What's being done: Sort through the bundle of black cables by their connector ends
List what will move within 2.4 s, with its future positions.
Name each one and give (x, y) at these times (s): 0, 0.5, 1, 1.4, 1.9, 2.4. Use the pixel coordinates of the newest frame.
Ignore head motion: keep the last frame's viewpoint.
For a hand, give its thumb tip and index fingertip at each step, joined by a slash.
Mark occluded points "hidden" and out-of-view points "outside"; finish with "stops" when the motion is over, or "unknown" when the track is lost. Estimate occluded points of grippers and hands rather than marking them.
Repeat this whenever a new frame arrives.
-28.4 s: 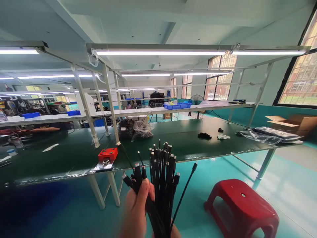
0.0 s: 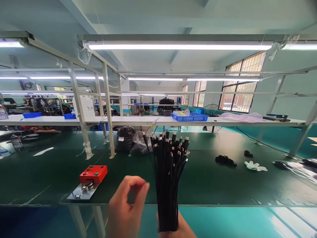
bundle of black cables: hidden (161, 183) (166, 188) (167, 192) (165, 199) (172, 197)
left hand: (145, 181)/(142, 179) (154, 195)/(156, 191) (155, 188)/(157, 188) (154, 168)/(152, 165) (158, 207)/(157, 212) (161, 198)/(156, 215)

